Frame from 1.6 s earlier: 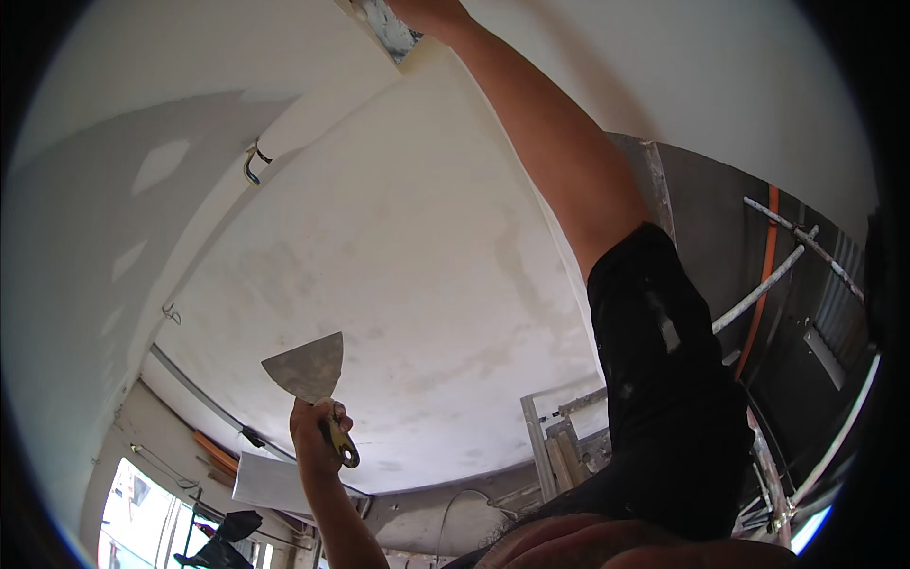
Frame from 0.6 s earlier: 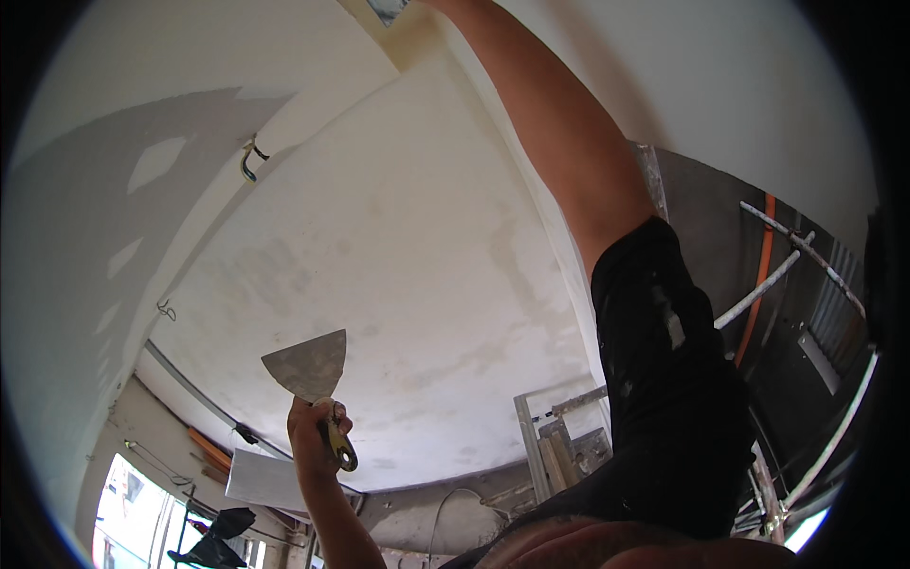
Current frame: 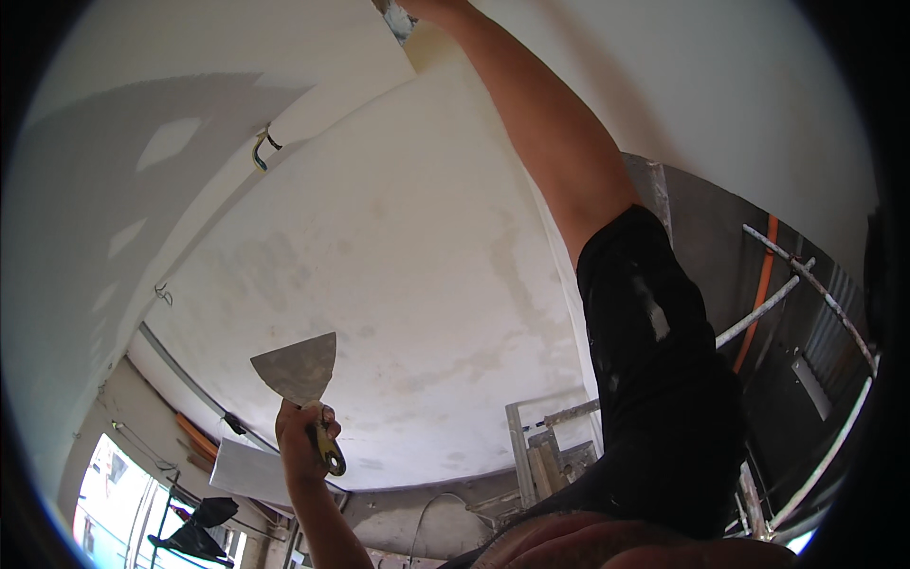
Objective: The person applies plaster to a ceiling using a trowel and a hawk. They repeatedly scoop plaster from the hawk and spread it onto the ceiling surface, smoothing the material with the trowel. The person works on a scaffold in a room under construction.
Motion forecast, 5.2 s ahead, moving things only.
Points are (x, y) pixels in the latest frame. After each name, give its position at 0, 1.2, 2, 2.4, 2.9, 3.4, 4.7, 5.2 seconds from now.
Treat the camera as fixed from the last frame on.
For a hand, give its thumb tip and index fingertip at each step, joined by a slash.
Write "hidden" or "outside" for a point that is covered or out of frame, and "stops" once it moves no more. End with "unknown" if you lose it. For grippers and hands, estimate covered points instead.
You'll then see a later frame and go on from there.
putty knife with yellow and black handle: (303, 390) (333, 365) (356, 432) (327, 390) (257, 388) (226, 381) (230, 362) (234, 355)
plaster-smeared rectangular steel scraper blade: (397, 14) hidden (408, 138) (455, 284) (406, 22) (368, 8) outside outside
left hand: (312, 411)/(310, 384) (326, 390)/(345, 354) (317, 452)/(384, 415) (298, 422)/(337, 364) (249, 407)/(260, 372) (220, 394)/(227, 368) (224, 381)/(229, 347) (223, 372)/(236, 338)

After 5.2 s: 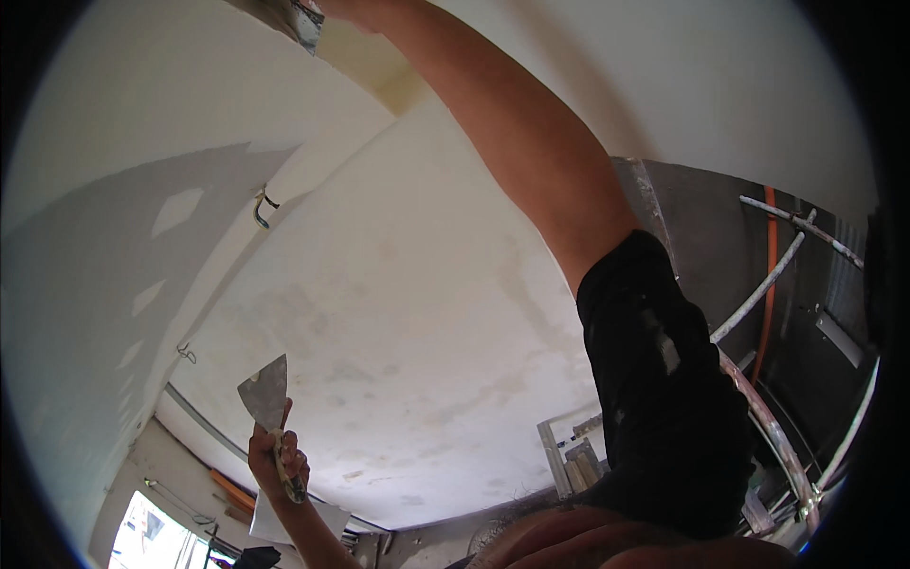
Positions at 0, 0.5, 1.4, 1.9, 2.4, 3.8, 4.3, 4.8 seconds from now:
putty knife with yellow and black handle: (272, 417) (295, 400) (442, 373) (445, 359) (352, 374) (356, 398) (457, 528) (410, 551)
plaster-smeared rectangular steel scraper blade: (296, 20) (246, 12) (511, 181) (486, 298) (395, 60) hidden (520, 388) (493, 392)
left hand: (263, 434)/(271, 401) (286, 420)/(299, 383) (410, 405)/(462, 367) (422, 375)/(455, 341) (338, 396)/(357, 358) (341, 418)/(363, 382) (432, 551)/(466, 508) outside/(416, 523)
right hand: outside outside (538, 208)/(529, 143) (508, 294)/(490, 288) (412, 61)/(407, 53) unknown

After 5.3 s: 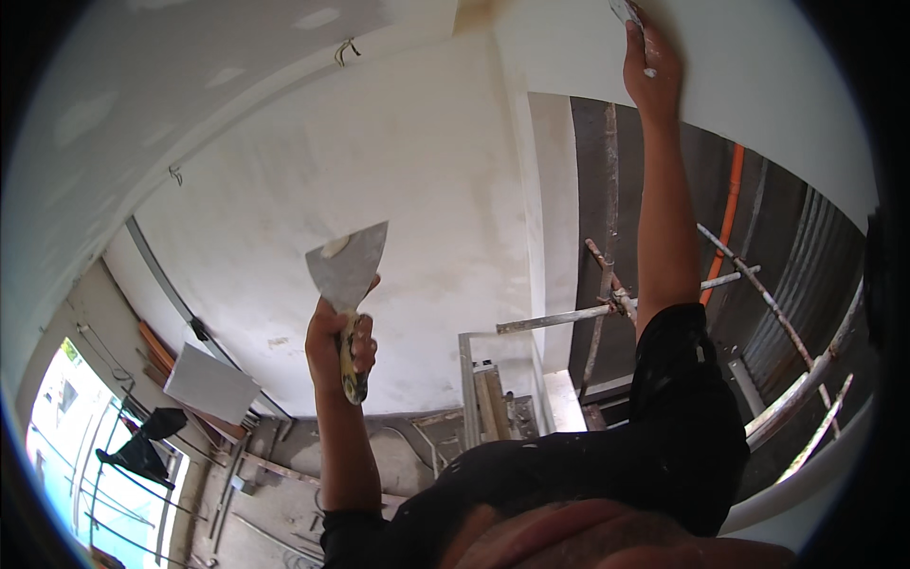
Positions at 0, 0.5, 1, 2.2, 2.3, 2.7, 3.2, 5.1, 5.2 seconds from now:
putty knife with yellow and black handle: (346, 290) (250, 311) (224, 271) (184, 306) (179, 311) (172, 328) (177, 335) (318, 241) (320, 238)
plaster-smeared rectangular steel scraper blade: (624, 13) (554, 26) (445, 28) (430, 8) (429, 7) outside outside (416, 194) (413, 203)
left hand: (333, 313)/(349, 278) (243, 330)/(247, 302) (222, 280)/(216, 265) (181, 322)/(179, 298) (177, 328)/(173, 301) (169, 347)/(165, 317) (173, 354)/(170, 323) (324, 258)/(318, 238) (327, 256)/(320, 236)
right hand: (634, 23)/(631, 6) (558, 34)/(563, 33) (449, 33)/(455, 30) (434, 9)/(442, 4) (433, 7)/(441, 2) outside outside (431, 196)/(426, 180) (427, 201)/(422, 186)

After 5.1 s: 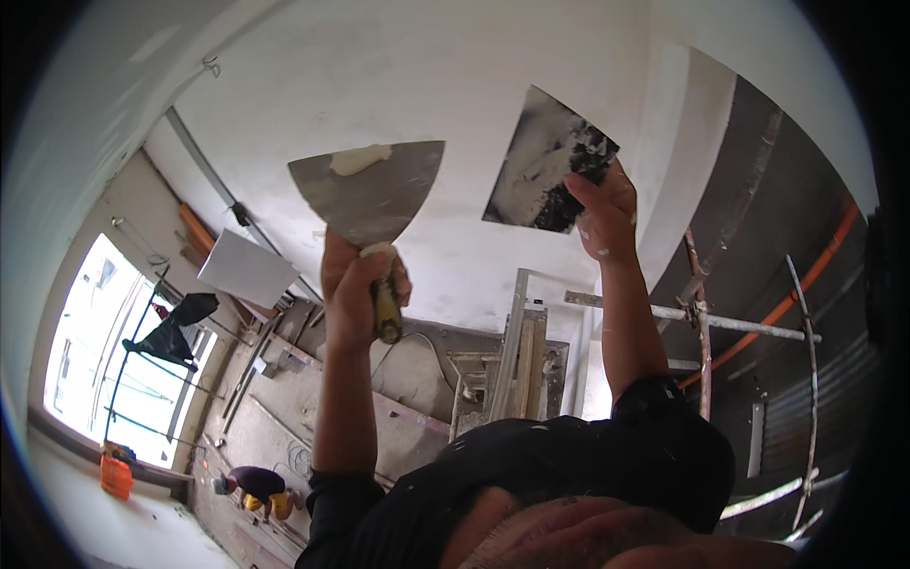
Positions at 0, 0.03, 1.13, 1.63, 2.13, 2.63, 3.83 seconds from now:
putty knife with yellow and black handle: (371, 220) (374, 215) (436, 231) (412, 229) (429, 257) (372, 204) (233, 223)
plaster-smeared rectangular steel scraper blade: (549, 164) (541, 177) (475, 166) (460, 181) (446, 195) (457, 223) outside
left hand: (378, 256)/(372, 211) (383, 250)/(375, 209) (423, 249)/(433, 220) (422, 251)/(419, 226) (411, 280)/(429, 240) (395, 233)/(378, 202) (270, 245)/(232, 213)
right hand: (575, 177)/(570, 143) (567, 183)/(561, 150) (507, 179)/(477, 172) (483, 202)/(446, 197) (490, 198)/(462, 186) (485, 210)/(465, 184) outside

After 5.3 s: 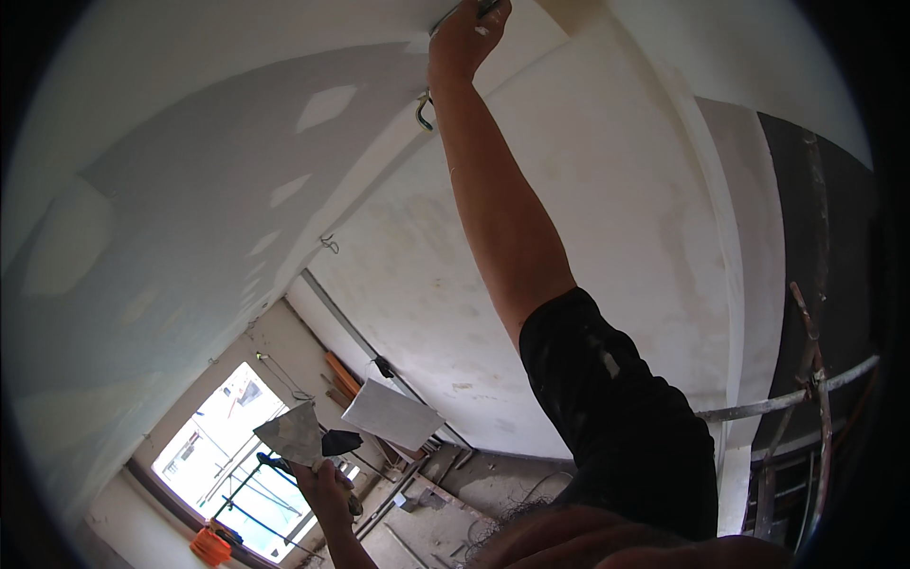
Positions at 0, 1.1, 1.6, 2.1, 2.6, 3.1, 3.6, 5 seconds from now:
putty knife with yellow and black handle: (301, 450) (325, 452) (432, 432) (399, 371) (374, 390) (302, 421) (278, 454) (281, 482)
plaster-smeared rectangular steel scraper blade: (465, 13) (344, 40) (451, 361) (443, 401) (478, 155) (444, 12) outside (467, 19)
left hand: (328, 465)/(306, 443) (329, 473)/(325, 442) (404, 454)/(423, 398) (418, 394)/(402, 370) (385, 413)/(372, 381) (325, 440)/(309, 416) (304, 474)/(285, 447) (306, 501)/(288, 479)
right hand: outside (344, 65)/(355, 39) (478, 362)/(457, 361) (461, 394)/(454, 372) (488, 173)/(507, 142) (452, 14)/(454, 11) outside (469, 24)/(493, 1)

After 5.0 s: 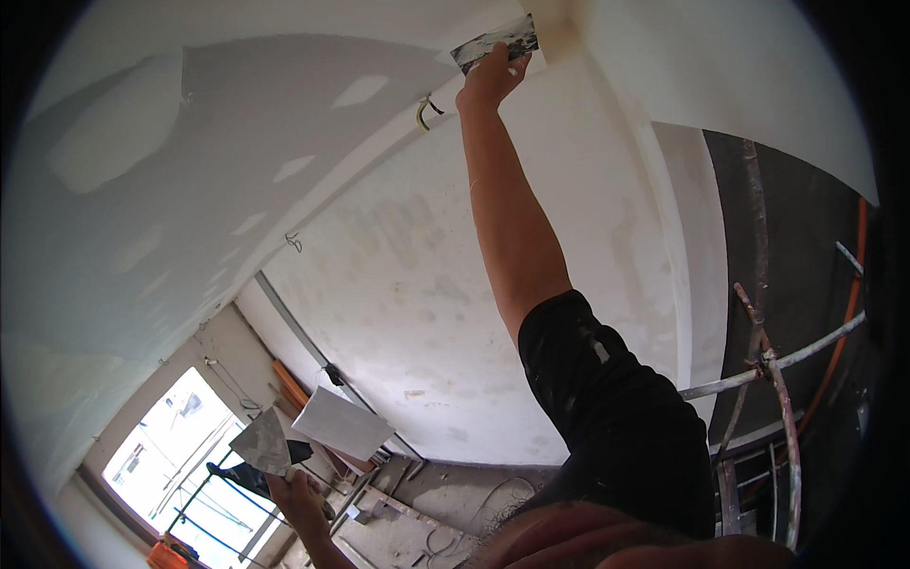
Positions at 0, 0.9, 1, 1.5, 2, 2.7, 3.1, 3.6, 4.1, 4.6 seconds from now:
putty knife with yellow and black handle: (272, 457) (279, 465) (277, 468) (267, 481) (317, 467) (381, 416) (332, 447) (293, 485) (304, 482) (406, 410)
plaster-smeared rectangular steel scraper blade: (495, 43) (487, 24) (483, 20) (443, 20) (365, 27) (536, 255) (514, 68) (483, 39) (459, 168) (426, 355)
left hand: (300, 476)/(278, 453) (306, 482)/(285, 462) (304, 484)/(283, 465) (296, 497)/(276, 477) (327, 487)/(315, 459) (369, 452)/(372, 390) (325, 470)/(315, 439) (287, 504)/(304, 505) (295, 496)/(314, 491) (386, 439)/(403, 392)
right hand: (498, 47)/(515, 33) (475, 17)/(495, 3) (467, 9)/outside outside (358, 46)/(374, 20) (547, 265)/(534, 246) (520, 72)/(533, 62) (482, 37)/(496, 22) (368, 20)/outside (439, 357)/(418, 353)

